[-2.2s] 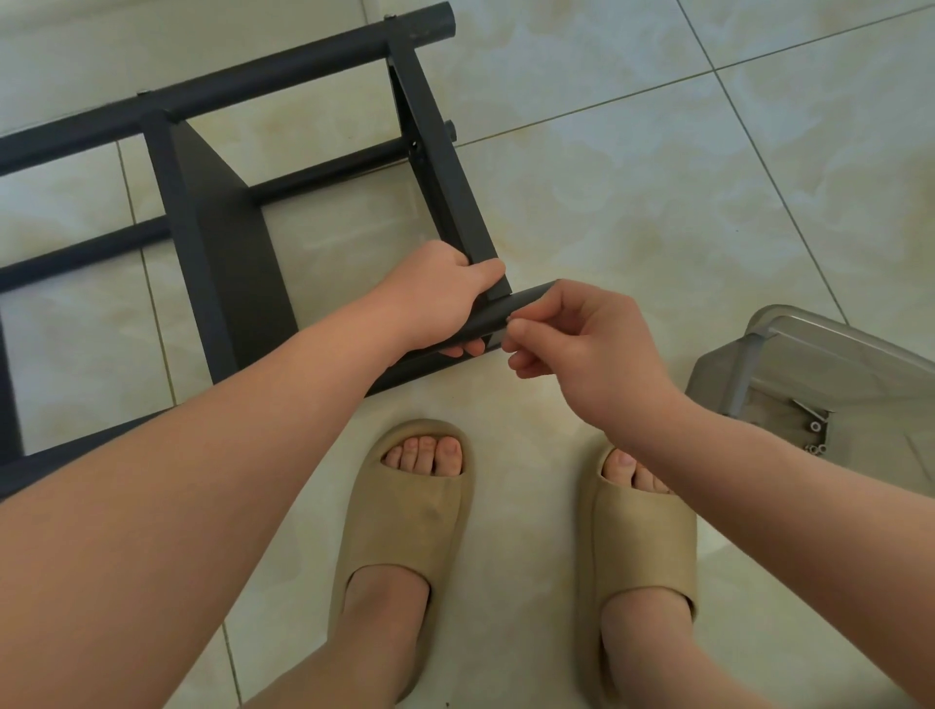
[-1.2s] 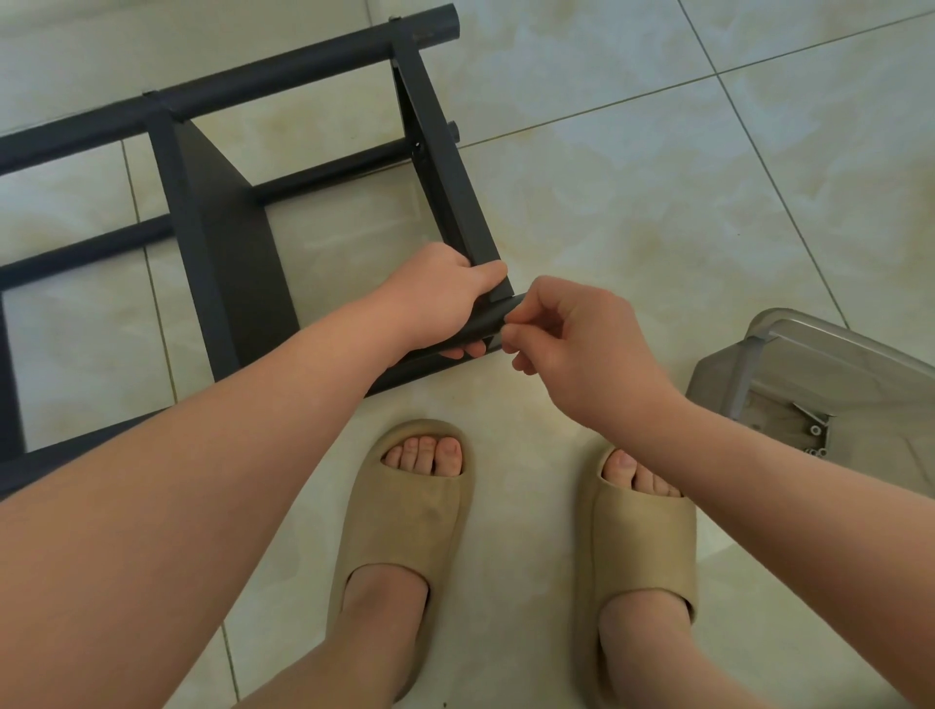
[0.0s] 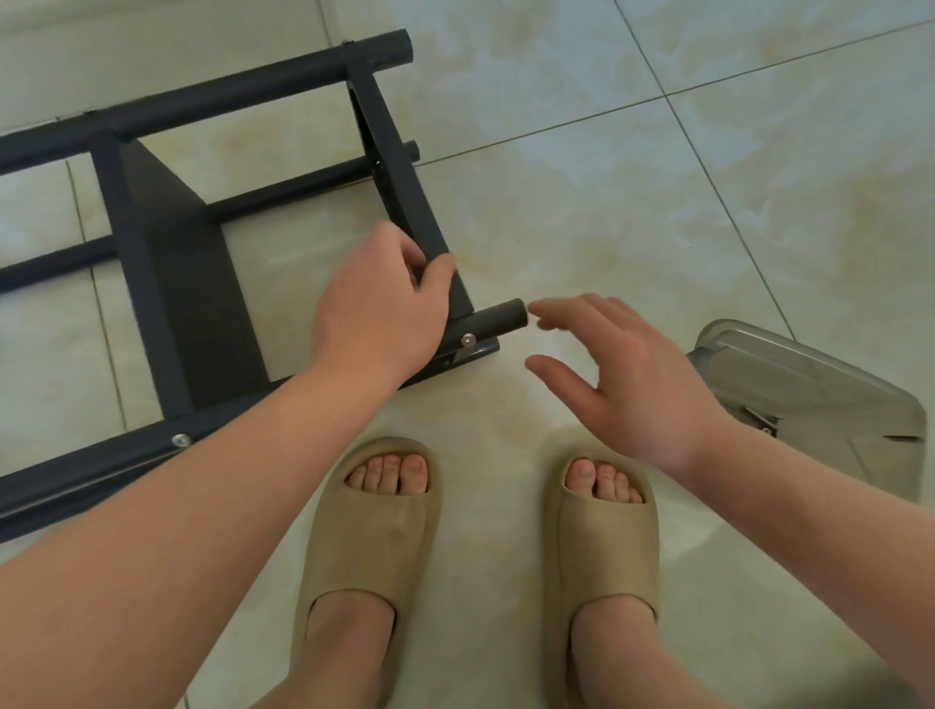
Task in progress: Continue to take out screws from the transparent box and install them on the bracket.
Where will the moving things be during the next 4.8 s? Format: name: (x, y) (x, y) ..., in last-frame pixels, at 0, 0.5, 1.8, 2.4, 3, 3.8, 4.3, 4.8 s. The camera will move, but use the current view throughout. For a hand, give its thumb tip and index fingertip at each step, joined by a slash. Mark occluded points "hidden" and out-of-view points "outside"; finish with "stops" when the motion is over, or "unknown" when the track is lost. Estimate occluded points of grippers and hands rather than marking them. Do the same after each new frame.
black metal shelf rack: (178, 278) (372, 259) (372, 259) (372, 259) (157, 278) (194, 302) stops
silver screw: (467, 341) (467, 341) (467, 341) (467, 339) (467, 337) hidden hidden (498, 395)
small silver nut: hidden (794, 432) (750, 412) (554, 261) hidden hidden hidden hidden
left hand: (444, 249)/(422, 263) (708, 423)/(678, 391) (677, 361)/(656, 348) (545, 227)/(572, 267) (400, 286)/(422, 278) (460, 366)/(479, 373) (463, 368)/(484, 373) (470, 362)/(485, 370)
right hand: (534, 355)/(531, 311) (805, 424)/(806, 382) (762, 415)/(750, 411) (577, 267)/(556, 254) (455, 346)/(488, 331) (484, 411)/(449, 249) (478, 405)/(446, 262) (480, 387)/(460, 274)

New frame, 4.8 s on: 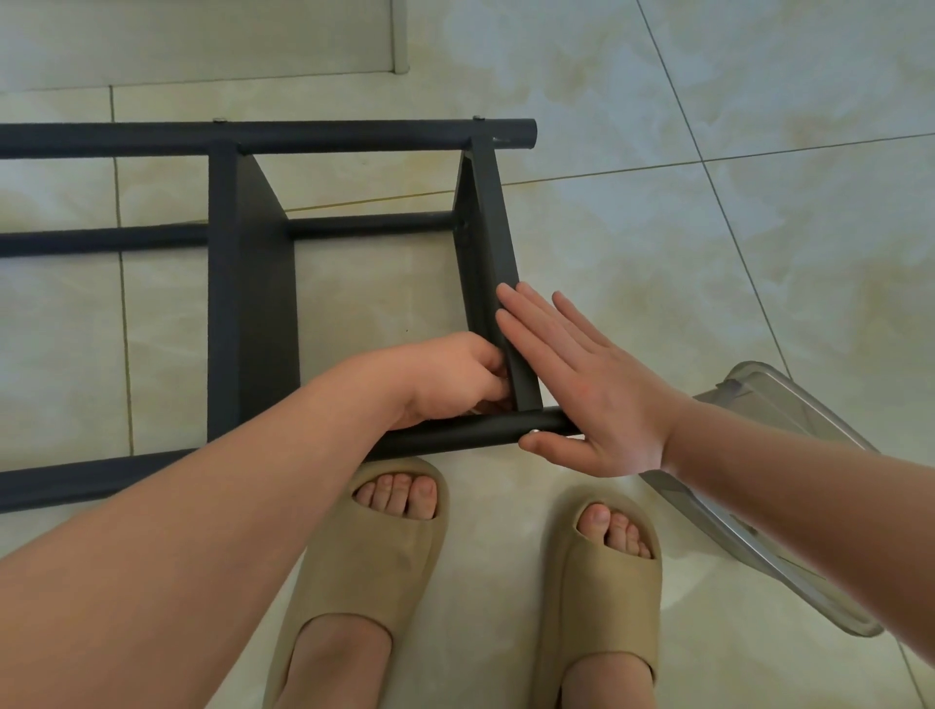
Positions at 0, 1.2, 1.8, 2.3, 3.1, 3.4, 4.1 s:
left hand: (504, 392)/(517, 403) (500, 410)/(513, 407) (512, 398)/(527, 411) (511, 404)/(524, 414) (512, 405)/(524, 413) (501, 413)/(526, 422) (508, 410)/(522, 415)

